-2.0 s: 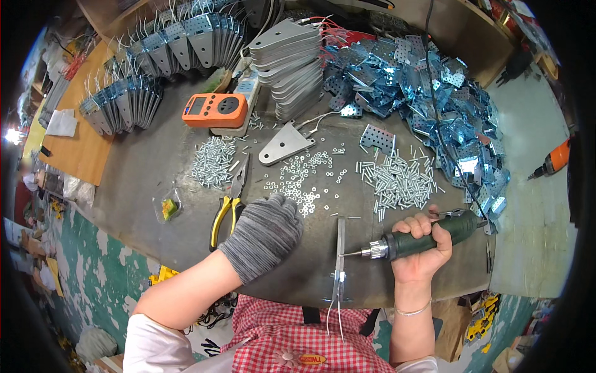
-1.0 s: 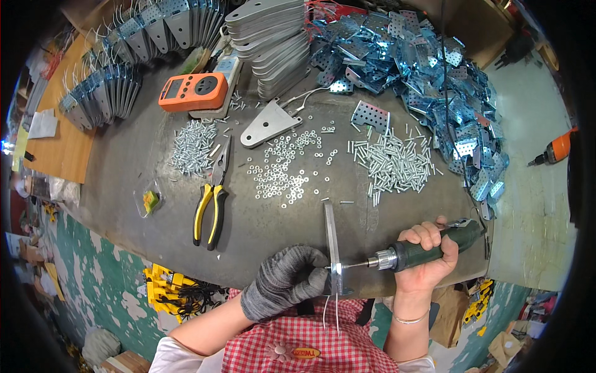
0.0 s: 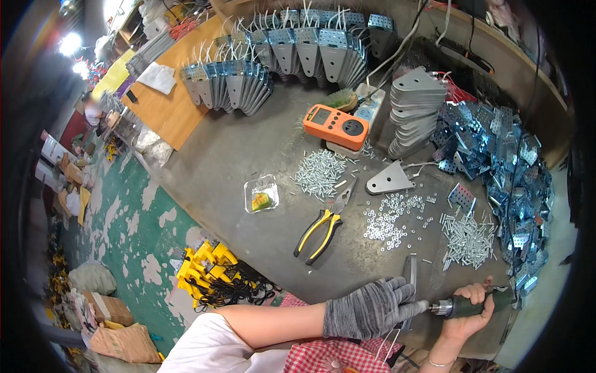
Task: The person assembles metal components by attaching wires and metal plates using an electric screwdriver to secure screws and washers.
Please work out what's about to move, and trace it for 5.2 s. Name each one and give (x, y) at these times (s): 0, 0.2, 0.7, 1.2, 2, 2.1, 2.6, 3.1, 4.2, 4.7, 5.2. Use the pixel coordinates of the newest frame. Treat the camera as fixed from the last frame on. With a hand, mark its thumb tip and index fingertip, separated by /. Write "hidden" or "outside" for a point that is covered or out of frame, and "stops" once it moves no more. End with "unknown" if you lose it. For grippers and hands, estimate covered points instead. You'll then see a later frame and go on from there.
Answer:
green electric screwdriver: (470, 304) (498, 292) hidden hidden hidden hidden hidden hidden (500, 285) stops
gray wired triangular plate with blue brackets: (410, 284) (399, 305) (214, 197) (218, 196) (221, 200) (223, 197) (223, 184) (213, 198) stops
gray triangular plate with white wires: (389, 179) (389, 179) (389, 179) (389, 179) (389, 179) (389, 179) (389, 179) (389, 179) (389, 179) (390, 177) (378, 205)
clear plastic snack container: (261, 194) (261, 194) (261, 194) (264, 198) hidden hidden hidden (220, 307) hidden hidden hidden
blue perforated metal bracket: (462, 197) (462, 197) (462, 197) (462, 197) (462, 197) (462, 197) (462, 197) (462, 197) (462, 197) (457, 216) (506, 284)
left hand: (398, 321)/(420, 303) (394, 306)/(410, 288) (239, 202)/(218, 192) (232, 201)/(220, 194) (237, 203)/(226, 195) (237, 200)/(226, 191) (242, 200)/(231, 198) (201, 297)/(232, 257) (291, 288)/(293, 279) (387, 202)/(396, 171) (388, 229)/(377, 162)
right hand: (489, 298)/(491, 277) (500, 291)/(503, 276) (418, 260)/(440, 221) (279, 217)/(268, 171) unknown

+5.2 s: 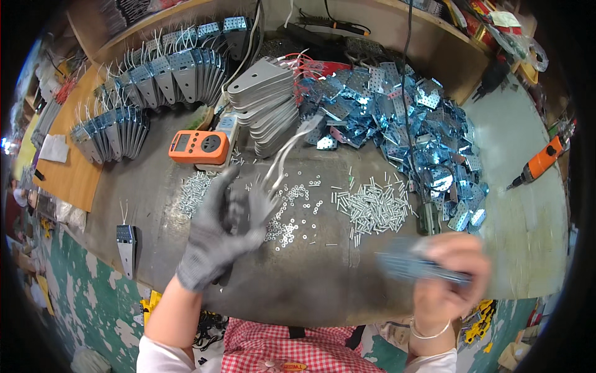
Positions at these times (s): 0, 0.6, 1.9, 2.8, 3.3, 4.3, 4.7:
gray triangular plate with white wires: (250, 213) (256, 269) (304, 300) stops
blue perforated metal bracket: (414, 263) (358, 168) (339, 207) (329, 221) (310, 225) (316, 240) (320, 241)
small dark metal snips: (472, 267) (472, 267) (472, 267) hidden hidden (362, 267) (363, 267)
left hand: (268, 233)/(236, 171) (261, 290)/(261, 251) (294, 224)/(291, 185) (294, 215)/(336, 217) (271, 214)/(318, 216) (286, 238)/(326, 231) (291, 241)/(328, 232)
right hand: (421, 280)/(443, 259) (336, 265)/(337, 251) (347, 205)/(345, 201) (455, 254)/(455, 251) (434, 295)/(445, 281) (386, 288)/(380, 266) (383, 287)/(377, 267)

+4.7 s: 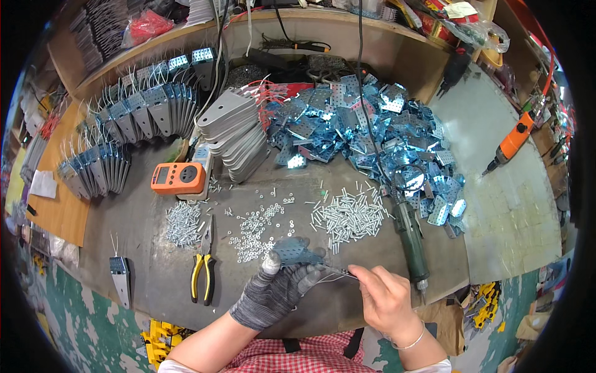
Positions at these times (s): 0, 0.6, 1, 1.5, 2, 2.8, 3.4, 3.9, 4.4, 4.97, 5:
gray triangular plate with white wires: (287, 306) (287, 306) (287, 306) (287, 306) (287, 306) (270, 309) (266, 310) (258, 312) (242, 321) (218, 319) (221, 317)
blue perforated metal bracket: (296, 252) (298, 253) (297, 253) (298, 253) (307, 249) (285, 223) (310, 287) (302, 285) (249, 302) (232, 299) (235, 297)
small dark metal snips: (339, 270) (338, 271) (340, 271) (337, 271) (330, 258) (426, 239) stops
left hand: (268, 254)/(304, 243) (284, 261)/(305, 241) (281, 260)/(303, 241) (284, 263)/(304, 241) (311, 262)/(300, 229) (281, 320)/(271, 301) (272, 313)/(272, 291) (277, 316)/(264, 296) (251, 318)/(251, 310) (207, 306)/(232, 300) (209, 305)/(233, 299)
right hand: (365, 287)/(353, 269) (363, 288)/(351, 268) (365, 288)/(354, 269) (361, 291)/(351, 271) (336, 270)/(328, 253) (333, 238)/(319, 230) (314, 288)/(306, 269) (310, 290)/(313, 281) (257, 292)/(258, 287) (278, 215)/(275, 210) (291, 208)/(289, 202)

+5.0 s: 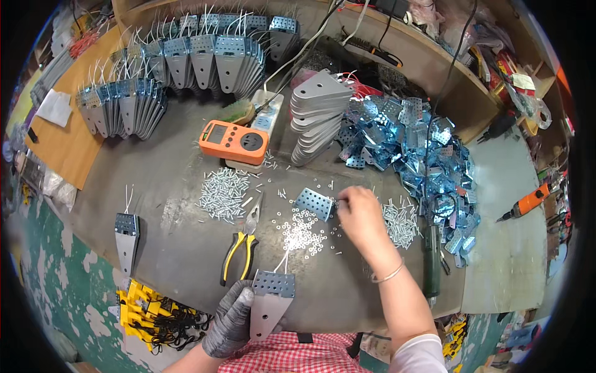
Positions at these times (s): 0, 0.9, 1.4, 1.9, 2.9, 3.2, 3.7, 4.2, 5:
gray triangular plate with white wires: (269, 308) (300, 294) (311, 292) (315, 294) (365, 285) (367, 288) (351, 301) (351, 299) (361, 296)
blue perforated metal bracket: (275, 284) (298, 268) (313, 268) (320, 268) (364, 265) (364, 268) (349, 275) (348, 273) (358, 276)
blue perforated metal bracket: (315, 203) (315, 203) (315, 203) (315, 203) (306, 196) (351, 276) (344, 281) (346, 276) (355, 268)
left hand: (250, 292)/(267, 286) (278, 281)/(286, 273) (291, 277)/(294, 281) (297, 275)/(303, 284) (328, 212)/(326, 198) (345, 283)/(341, 261) (334, 280)/(333, 270) (334, 271)/(338, 259) (350, 296)/(353, 280)
right hand: (345, 204)/(343, 198) (353, 229)/(349, 226) (344, 289)/(338, 283) (338, 285)/(336, 278) (358, 295)/(372, 274) (358, 297)/(374, 279) (348, 304)/(355, 280) (351, 303)/(356, 280) (342, 305)/(364, 282)

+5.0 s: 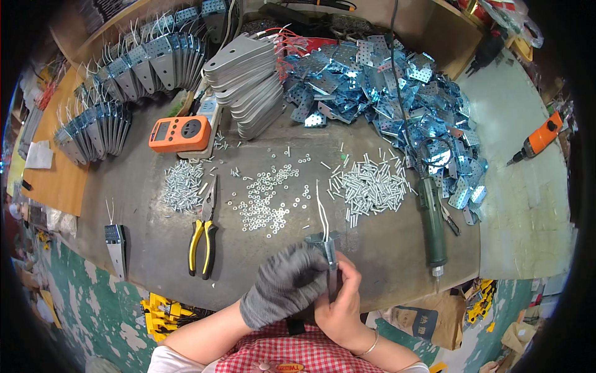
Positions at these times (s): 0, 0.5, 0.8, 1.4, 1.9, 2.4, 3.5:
green electric screwdriver: (432, 222) (433, 219) (424, 229) (415, 234) (414, 236) (411, 236) (394, 240)
gray triangular plate with white wires: (332, 276) (328, 276) (327, 277) (329, 277) (330, 276) (327, 275) (313, 267)
blue perforated metal bracket: (332, 252) (326, 247) (323, 247) (326, 246) (327, 249) (326, 249) (314, 293)
blue perforated metal bracket: (319, 244) (316, 243) (312, 242) (312, 243) (316, 242) (319, 250) (306, 293)
left hand: (322, 277)/(321, 258) (316, 280)/(333, 262) (314, 283)/(330, 261) (315, 283)/(329, 261) (314, 290)/(339, 271) (316, 281)/(328, 257) (264, 249)/(267, 233)
right hand: (319, 286)/(338, 258) (427, 238)/(448, 207) (436, 224)/(425, 202) (428, 223)/(423, 208) (428, 225)/(425, 210) (428, 225)/(424, 202) (410, 232)/(405, 207)

